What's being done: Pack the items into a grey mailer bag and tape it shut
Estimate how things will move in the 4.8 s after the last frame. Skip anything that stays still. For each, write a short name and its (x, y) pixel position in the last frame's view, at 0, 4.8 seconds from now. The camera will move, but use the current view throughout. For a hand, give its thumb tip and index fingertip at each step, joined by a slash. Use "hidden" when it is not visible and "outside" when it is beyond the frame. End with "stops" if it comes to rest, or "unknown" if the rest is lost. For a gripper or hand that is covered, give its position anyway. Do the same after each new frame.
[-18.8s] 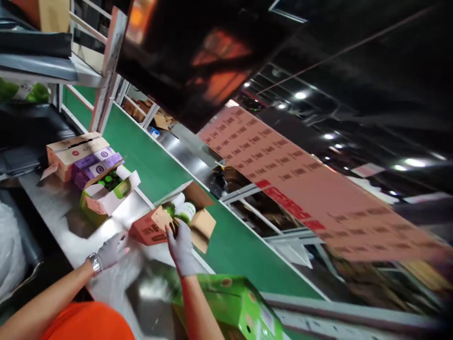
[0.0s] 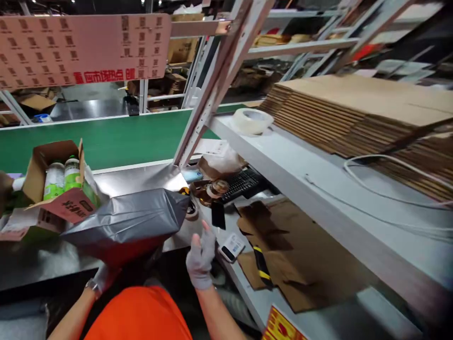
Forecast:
grey mailer bag: (127, 225) (147, 256)
left hand: (125, 264)/(122, 265) (126, 332)/outside
right hand: (194, 231)/(189, 216) (137, 330)/(135, 329)

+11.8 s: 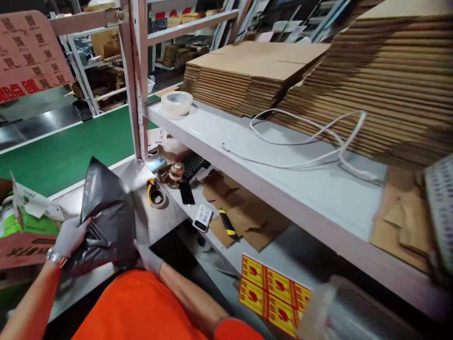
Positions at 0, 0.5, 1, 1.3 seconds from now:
left hand: (90, 221)/(85, 234) (93, 229)/(95, 234) (100, 213)/(98, 201) (112, 224)/(111, 210)
right hand: (130, 238)/(127, 251) (112, 244)/(108, 237) (124, 229)/(116, 226) (126, 228)/(116, 225)

